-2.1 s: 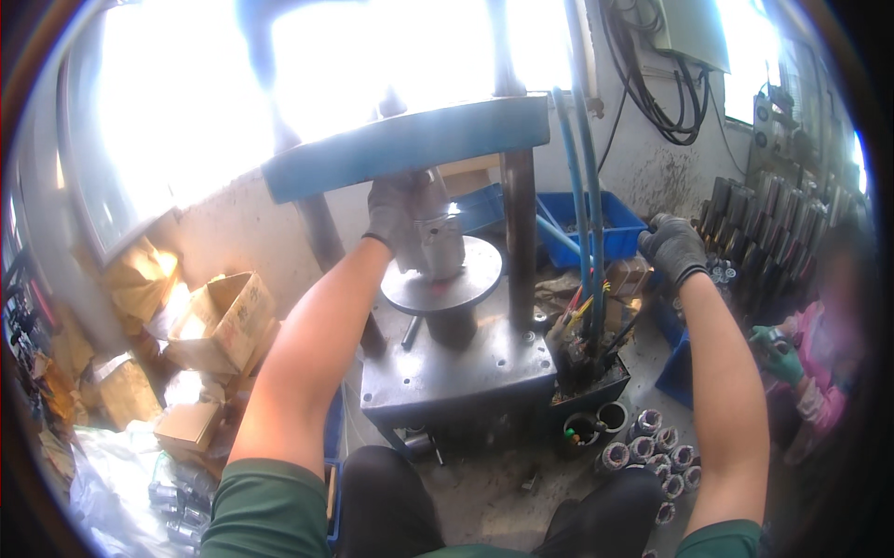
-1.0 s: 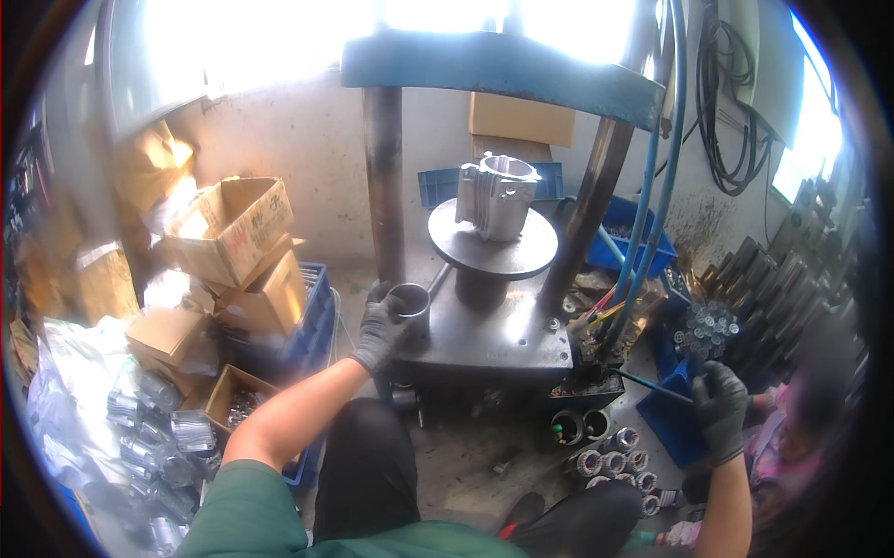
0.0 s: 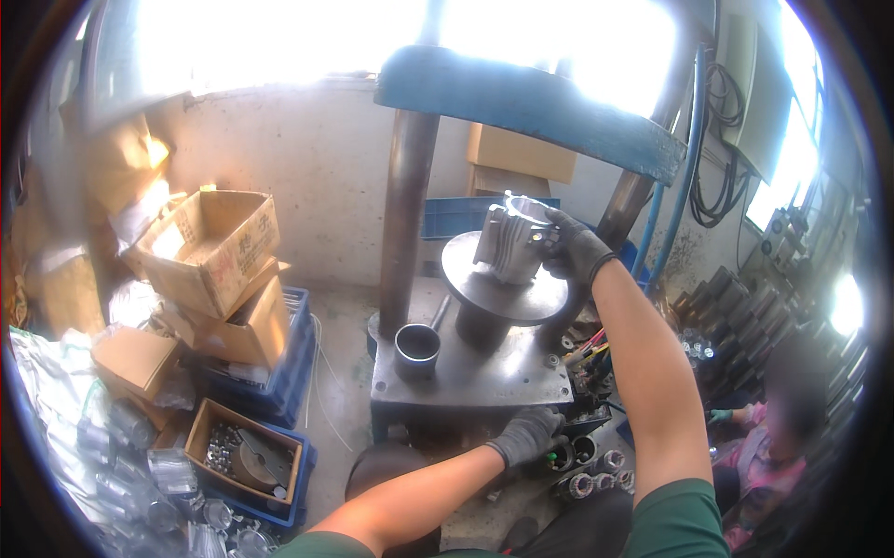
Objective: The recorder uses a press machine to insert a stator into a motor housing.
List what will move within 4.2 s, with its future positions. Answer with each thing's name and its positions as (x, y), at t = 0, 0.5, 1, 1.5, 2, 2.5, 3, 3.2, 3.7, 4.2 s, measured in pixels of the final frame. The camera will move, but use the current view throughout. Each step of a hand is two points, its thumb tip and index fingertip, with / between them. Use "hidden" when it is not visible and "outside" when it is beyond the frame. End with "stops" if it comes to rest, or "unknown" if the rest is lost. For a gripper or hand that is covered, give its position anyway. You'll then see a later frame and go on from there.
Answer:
finned aluminium motor housing: (515, 240) (566, 310) (680, 525) outside outside hidden hidden hidden hidden hidden
copper-wound stator: hidden hidden (617, 508) (617, 508) (617, 508) (617, 508) (617, 508) (616, 507) (605, 478) (541, 400)
left hand: (563, 438)/(554, 426) (543, 439)/(534, 427) (507, 460)/(505, 452) (464, 480)/(470, 469) (441, 462)/(441, 451) (446, 471)/(444, 461) (458, 482)/(456, 465) (464, 484)/(462, 469) (528, 481)/(523, 461) (500, 378)/(533, 384)
right hand: (549, 205)/(535, 231) (611, 309)/(588, 302) (671, 548)/(667, 537) outside unknown

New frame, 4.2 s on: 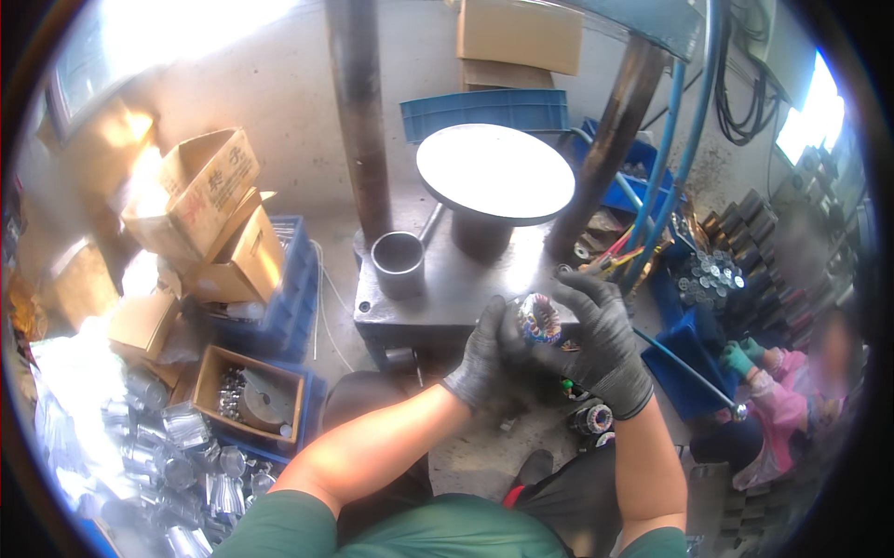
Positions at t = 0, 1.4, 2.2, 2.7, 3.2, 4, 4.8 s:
copper-wound stator: (536, 322) (530, 320) (516, 302) (554, 281) (580, 266) (544, 287) (631, 287)
finned aluminium motor housing: hidden hidden hidden hidden (272, 484) (247, 489) (542, 306)
left hand: (497, 292)/(540, 300) (488, 308)/(518, 309) (513, 301)/(515, 285) (290, 408)/(286, 390) (293, 474)/(277, 473) (234, 464)/(236, 464) (517, 305)/(529, 299)
right hand: (544, 349)/(558, 295) (514, 353)/(529, 305) (559, 300)/(567, 274) (567, 270)/(566, 254) (578, 264)/(578, 248) (572, 269)/(565, 268) (637, 265)/(635, 257)

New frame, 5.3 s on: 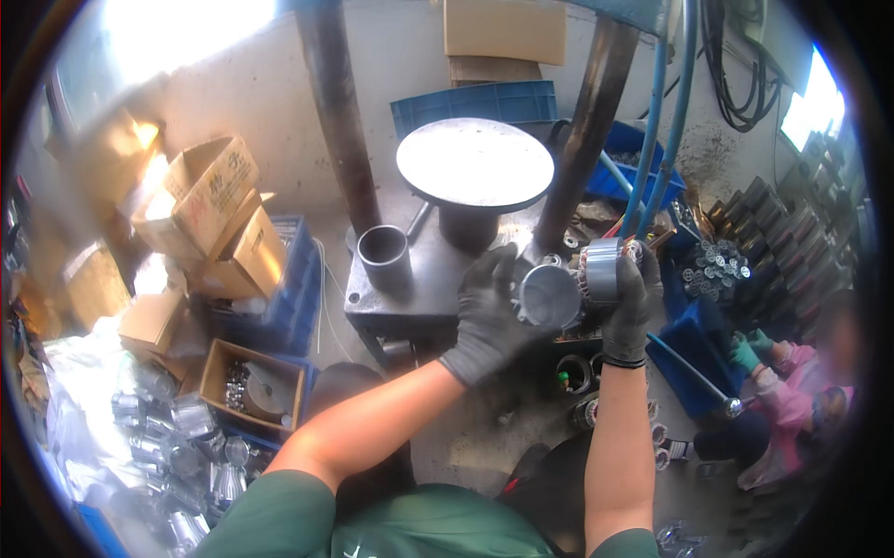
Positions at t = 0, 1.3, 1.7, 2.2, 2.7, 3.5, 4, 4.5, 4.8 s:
steel pressing sleeve: (384, 258) (384, 258) (384, 258) (384, 258) (384, 258) (384, 258) (388, 260) (373, 245) (449, 50)
copper-wound stator: (608, 271) (559, 259) (553, 262) (562, 266) (558, 280) (486, 74) stops
finned aluminium motor housing: (542, 297) (540, 285) (537, 284) (547, 283) (539, 290) (484, 124) stops
left hand: (544, 310)/(511, 240) (552, 314)/(523, 243) (553, 312)/(521, 235) (555, 308)/(514, 236) (556, 320)/(519, 265) (483, 109)/(440, 93) (399, 240)/(348, 197) (406, 254)/(370, 222) (467, 68)/(426, 30)
right hand: (627, 257)/(623, 241) (561, 263)/(572, 232) (554, 267)/(558, 237) (612, 244)/(594, 225) (553, 292)/(570, 249) (556, 305)/(574, 271) (546, 316)/(559, 281) (528, 322)/(542, 287) (516, 321)/(525, 289)

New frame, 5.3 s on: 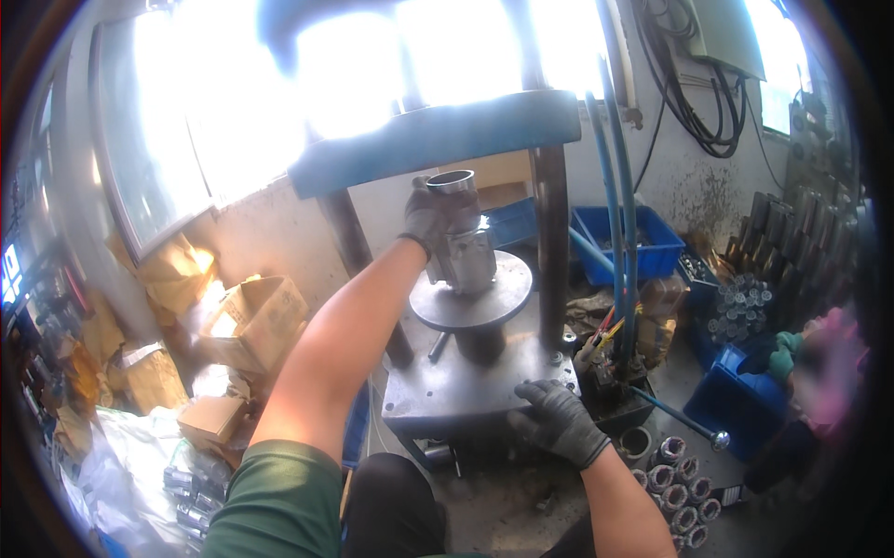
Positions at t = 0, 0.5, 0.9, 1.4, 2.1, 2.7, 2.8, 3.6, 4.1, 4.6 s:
steel pressing sleeve: (453, 199) (447, 201) (446, 199) (437, 201) (406, 231) stops
blue press lever with ball knob: (676, 413) (676, 413) (676, 413) (656, 418) (650, 431) (654, 430) (653, 429) (656, 427) stops
left hand: (470, 194)/(432, 183) (474, 220)/(443, 210) (474, 219)/(448, 209) (489, 226)/(449, 209) (475, 252)/(437, 233) (477, 248)/(443, 236) (476, 249)/(443, 237) stops
right hand: (511, 419)/(518, 392) (512, 421)/(515, 397) (540, 417)/(545, 386) (661, 488)/(671, 460) (665, 496)/(675, 493) (674, 495)/(682, 494) (674, 495)/(678, 490) (679, 492)/(679, 488) (683, 489)/(690, 486) (681, 497)/(684, 490)

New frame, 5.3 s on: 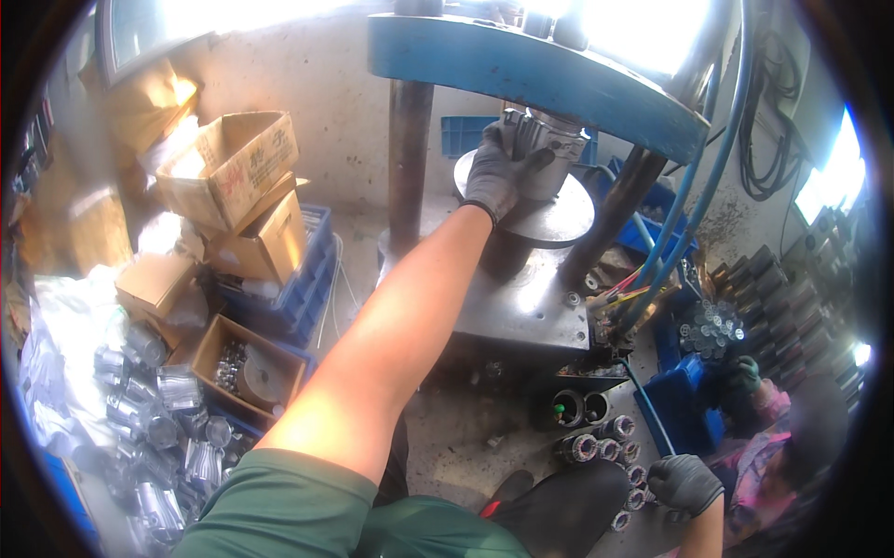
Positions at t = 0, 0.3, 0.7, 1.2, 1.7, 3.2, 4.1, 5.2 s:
steel pressing sleeve: (556, 120) hidden hidden hidden hidden hidden hidden (459, 71)
finned aluminium motor housing: (539, 158) (540, 157) (539, 158) (537, 159) (538, 159) (538, 158) (568, 173) (551, 157)
blue press lever with ball knob: (650, 410) (653, 408) (653, 403) (653, 404) (655, 405) (653, 406) (688, 356) hidden
left hand: (551, 157)/(509, 133) (552, 158)/(507, 135) (552, 156)/(505, 135) (548, 158)/(502, 138) (553, 158)/(507, 137) (550, 159)/(505, 139) (527, 157)/(503, 134) (466, 89)/(477, 79)
right hand: (653, 485)/(652, 481) (663, 471)/(657, 462) (661, 472)/(655, 464) (666, 467)/(659, 462) (663, 473)/(655, 466) (659, 474)/(654, 465) (737, 281)/(739, 287) (710, 242)/(717, 242)

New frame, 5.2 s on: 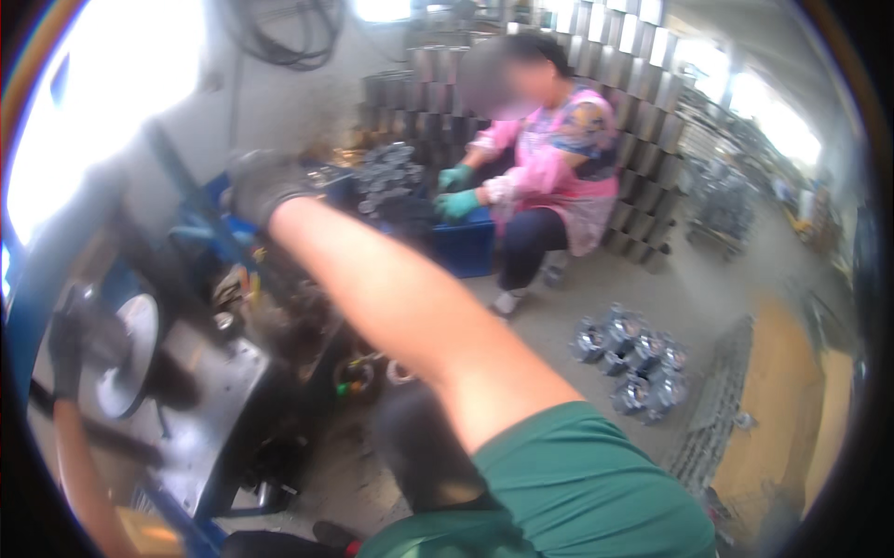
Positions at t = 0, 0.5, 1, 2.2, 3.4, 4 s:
steel pressing sleeve: (81, 310) (114, 283) (107, 278) (189, 432) (188, 441) (188, 441)
finned aluminium motor housing: (106, 339) (106, 339) (106, 339) (106, 339) (195, 362) (559, 365)
blue press lever with ball knob: hidden (322, 265) (314, 271) (369, 309) stops
left hand: (101, 302)/(100, 285) (113, 268)/(114, 279) (99, 265)/(95, 260) (223, 411)/(208, 413) (312, 423)/(304, 406) (308, 467)/(304, 450)
right hand: (249, 193)/(266, 176) (290, 179)/(303, 170) (290, 181)/(303, 172) (290, 347)/(284, 332) (245, 318)/(245, 320) (582, 378)/(578, 369)

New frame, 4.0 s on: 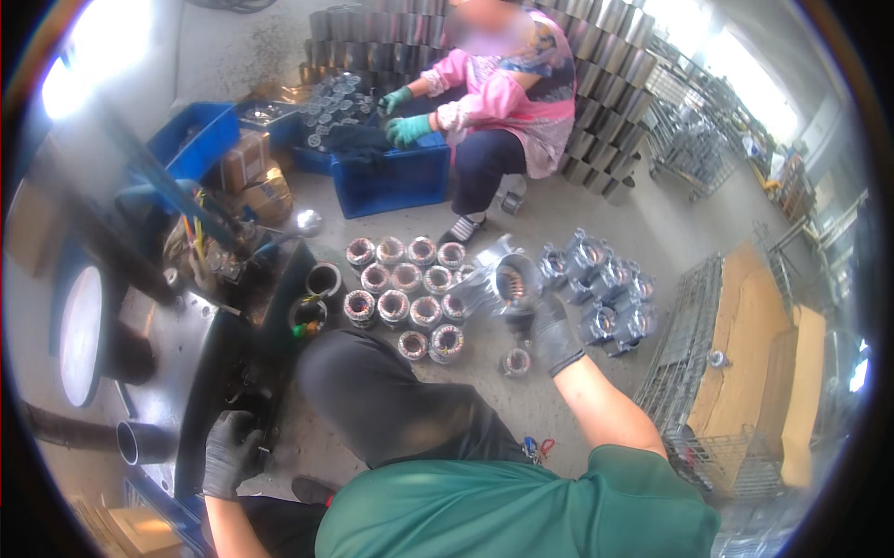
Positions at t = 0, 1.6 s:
finned aluminium motor housing: (496, 285) (568, 315)
left hand: (259, 439)/(250, 421) (268, 448)/(259, 441)
right hand: (523, 296)/(517, 287) (538, 340)/(545, 341)

